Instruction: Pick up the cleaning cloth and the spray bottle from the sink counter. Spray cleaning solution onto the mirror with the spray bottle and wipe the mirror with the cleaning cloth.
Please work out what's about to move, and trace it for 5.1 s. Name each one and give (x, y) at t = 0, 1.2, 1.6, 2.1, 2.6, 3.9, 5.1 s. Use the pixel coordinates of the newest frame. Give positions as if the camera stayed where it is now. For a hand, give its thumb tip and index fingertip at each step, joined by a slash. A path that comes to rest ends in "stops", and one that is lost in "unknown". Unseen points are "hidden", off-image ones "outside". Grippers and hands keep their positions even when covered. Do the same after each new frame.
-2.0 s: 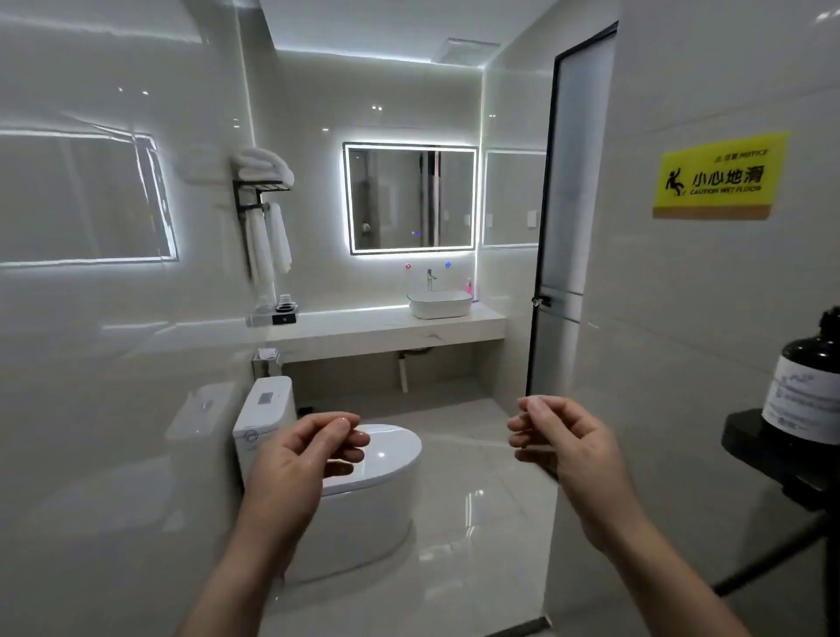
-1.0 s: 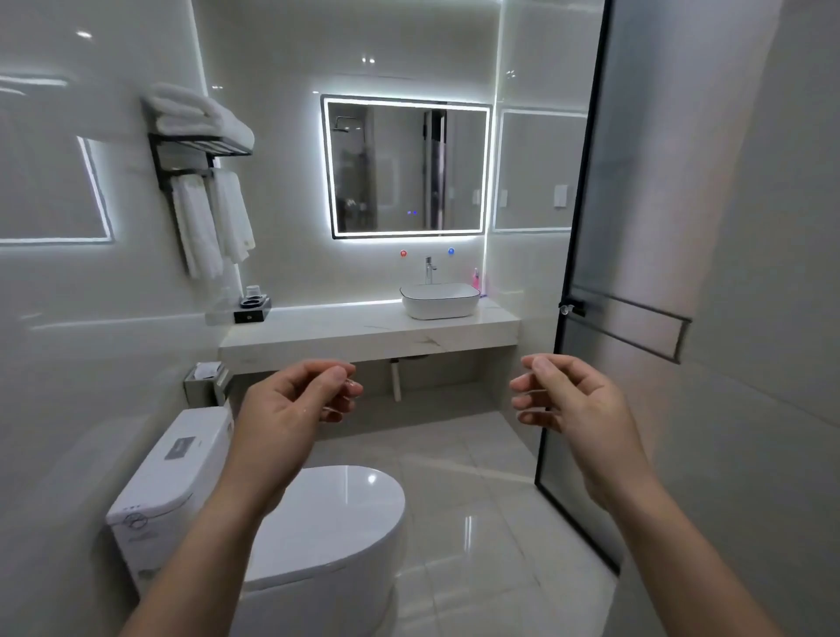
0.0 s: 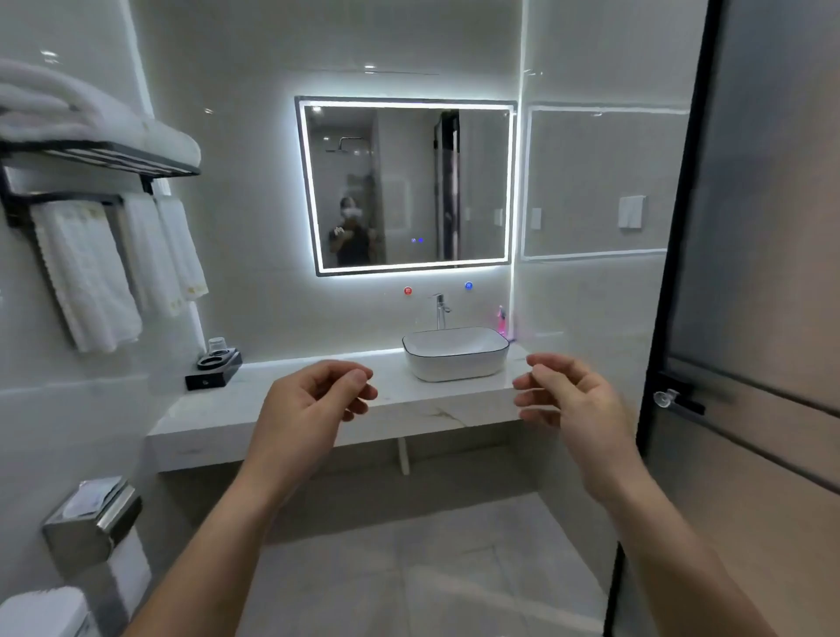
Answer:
pink spray bottle: (501, 323) (501, 323) (501, 323) (501, 323) (501, 323) (501, 323) (394, 261)
blue and white striped cloth: hidden (499, 339) (499, 339) (499, 339) (499, 339) (495, 339) (368, 259)
left hand: (357, 368)/(374, 371) (449, 282)/(454, 283) (444, 274)/(449, 274) (443, 274)/(447, 274) (461, 275)/(464, 276) (493, 333)/(492, 331) (356, 254)/(364, 257)
right hand: (535, 363)/(525, 360) (504, 288)/(499, 284) (485, 274)/(482, 270) (478, 277)/(476, 274) (488, 283)/(486, 282) (499, 319)/(503, 317) (387, 242)/(382, 240)

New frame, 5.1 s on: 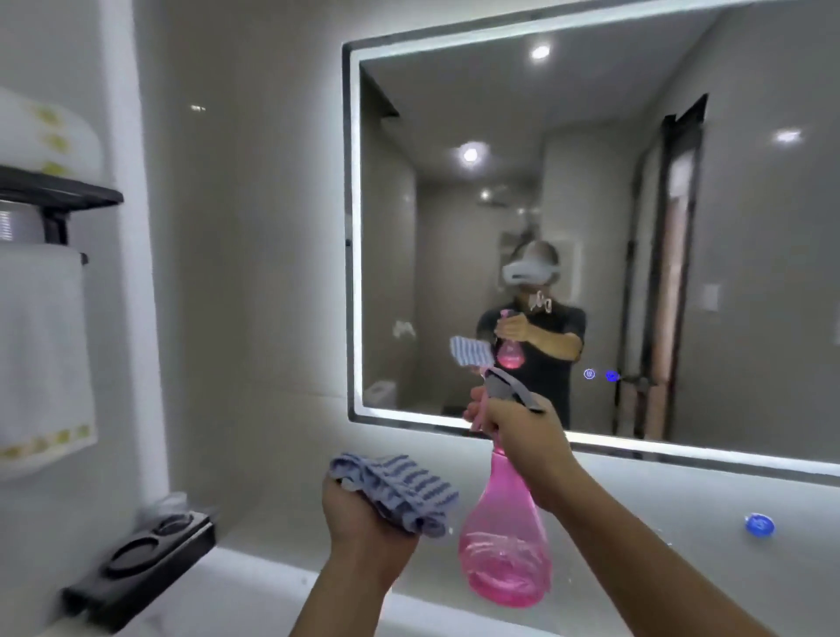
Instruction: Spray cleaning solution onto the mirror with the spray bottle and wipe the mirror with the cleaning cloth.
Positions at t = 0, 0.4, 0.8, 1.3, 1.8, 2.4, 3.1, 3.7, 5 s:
pink spray bottle: (503, 512) (459, 445) (434, 426) (380, 408) (407, 391) (412, 386) (420, 389) (421, 388) (425, 366)
blue and white striped cloth: (394, 490) (364, 415) (334, 414) (314, 376) (375, 349) (390, 372) (386, 364) (388, 357) (379, 278)
left hand: (364, 447)/(388, 469) (343, 377)/(371, 385) (317, 384)/(336, 394) (312, 352)/(331, 358) (397, 358)/(402, 343) (401, 392)/(412, 371) (388, 382)/(405, 358) (390, 374)/(410, 348) (391, 295)/(406, 266)
right hand: (482, 426)/(465, 412) (441, 372)/(437, 372) (419, 366)/(415, 368) (387, 361)/(395, 361) (411, 359)/(419, 357) (421, 357)/(416, 356) (427, 355)/(422, 357) (429, 358)/(426, 360) (439, 342)/(427, 331)

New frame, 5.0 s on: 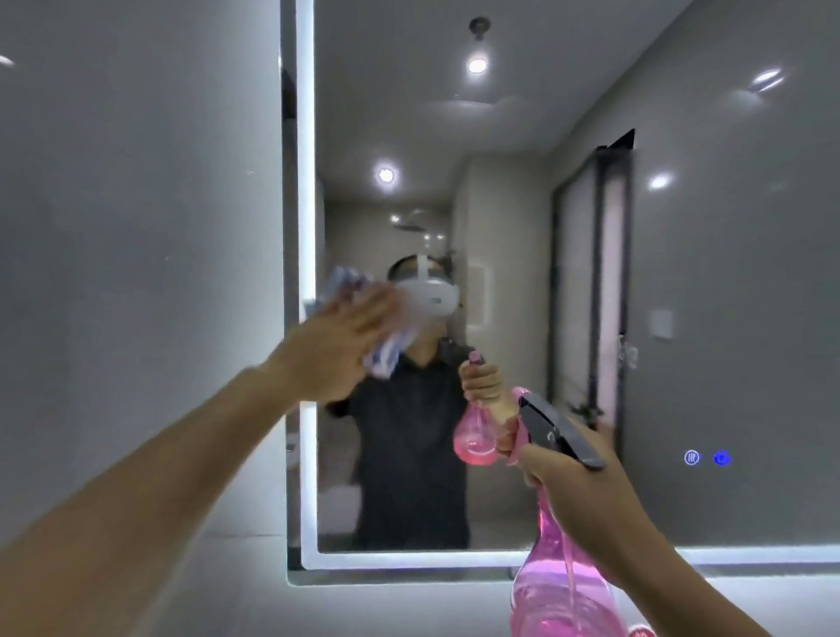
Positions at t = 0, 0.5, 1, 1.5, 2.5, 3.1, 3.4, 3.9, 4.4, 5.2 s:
pink spray bottle: (558, 545) (674, 590) (750, 605) (745, 590) (670, 561) (663, 500) (756, 526) outside outside outside
blue and white striped cloth: (361, 319) (399, 366) (529, 528) (541, 516) (373, 314) (407, 325) (374, 297) (432, 337) (593, 462) (599, 242)
left hand: (374, 348)/(403, 298) (401, 389)/(431, 343) (509, 591)/(560, 543) (524, 564)/(576, 513) (397, 333)/(385, 276) (429, 351)/(438, 287) (384, 325)/(397, 263) (429, 356)/(451, 304) (585, 474)/(618, 441) (629, 256)/(618, 198)
right hand: (522, 452)/(519, 441) (623, 481)/(615, 465) (707, 508)/(666, 484) (689, 488)/(669, 481) (613, 454)/(599, 441) (612, 384)/(573, 349) (682, 401)/(671, 413) (777, 434)/(750, 418) (833, 443)/(818, 449) outside

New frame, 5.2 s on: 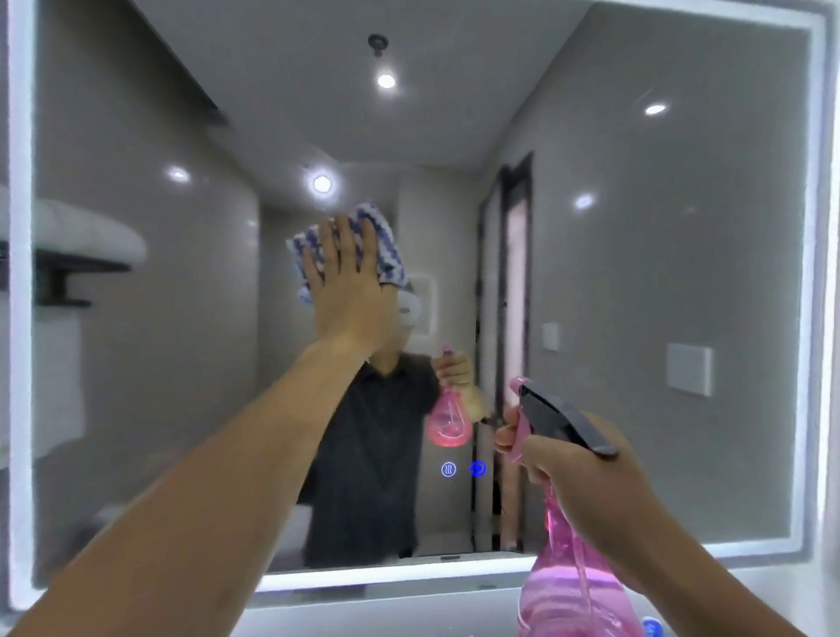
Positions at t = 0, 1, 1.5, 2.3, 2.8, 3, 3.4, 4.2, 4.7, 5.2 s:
pink spray bottle: (567, 545) (505, 585) (678, 583) (777, 552) (827, 547) (818, 541) (802, 544) outside outside outside
blue and white striped cloth: (348, 253) (335, 331) (347, 281) (574, 454) (604, 444) (590, 446) (581, 343) (583, 522) (629, 474) (647, 323)
left hand: (382, 269)/(361, 211) (347, 363)/(371, 309) (363, 310)/(364, 253) (578, 494)/(610, 448) (618, 483)/(645, 436) (570, 473)/(620, 447) (592, 375)/(619, 321) (558, 564)/(593, 530) (625, 503)/(657, 468) (667, 346)/(679, 289)
right hand: (523, 458)/(514, 463) (464, 475)/(459, 475) (612, 466)/(609, 465) (702, 462)/(718, 474) (756, 469)/(777, 476) (746, 463)/(767, 469) (739, 457)/(732, 459) (779, 473)/(764, 468) outside/(837, 502) outside

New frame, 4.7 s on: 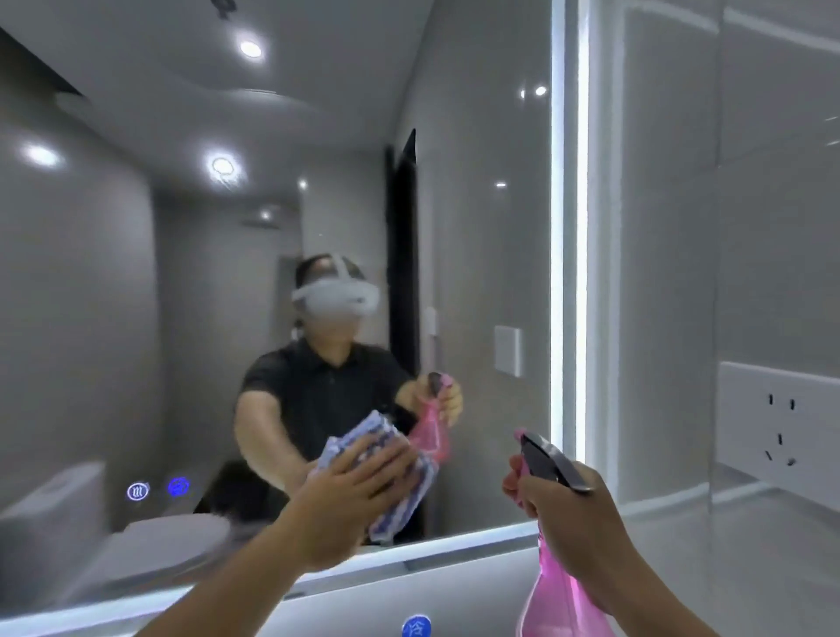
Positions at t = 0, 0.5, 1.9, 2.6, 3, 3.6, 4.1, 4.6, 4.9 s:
pink spray bottle: (558, 571) (588, 550) (652, 551) (614, 523) (550, 525) (416, 523) (546, 500) (610, 442) (615, 439)
blue and white striped cloth: (375, 473) (382, 311) (515, 526) (468, 363) (397, 521) (358, 447) (416, 427) (490, 263) (496, 245)
left hand: (364, 506)/(407, 464) (410, 334)/(410, 272) (530, 564)/(537, 549) (469, 389)/(501, 354) (391, 559)/(440, 518) (360, 482)/(402, 445) (432, 470)/(453, 428) (515, 292)/(534, 241) (509, 272)/(539, 224)
right hand: (520, 488)/(517, 492) (548, 459)/(540, 463) (609, 474)/(600, 473) (569, 444)/(563, 442) (516, 448)/(512, 444) (399, 453)/(399, 459) (508, 435)/(502, 431) (580, 358)/(581, 368) (569, 358)/(572, 371)

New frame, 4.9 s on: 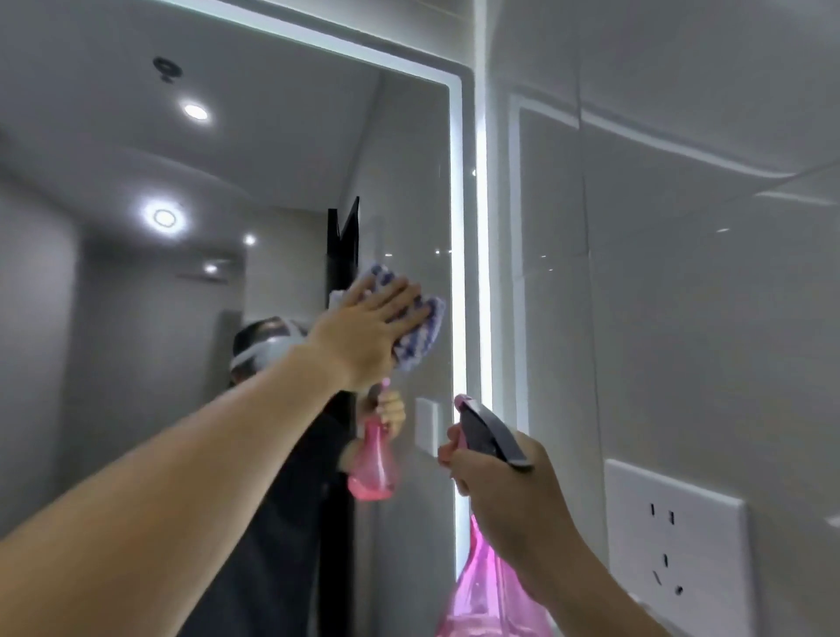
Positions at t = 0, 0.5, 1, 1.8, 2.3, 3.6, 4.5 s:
pink spray bottle: (488, 562) (423, 590) (108, 597) (50, 476) (169, 513) outside outside
blue and white striped cloth: (391, 317) (322, 371) (125, 397) outside (55, 154) outside outside
left hand: (407, 346)/(435, 297) (313, 416)/(355, 370) (83, 445)/(161, 382) (46, 172)/(7, 95) (101, 157)/(69, 88) outside outside
right hand: (443, 454)/(445, 471) (381, 497)/(378, 498) (76, 480)/(93, 479) (41, 355)/outside (152, 410)/(127, 406) outside outside

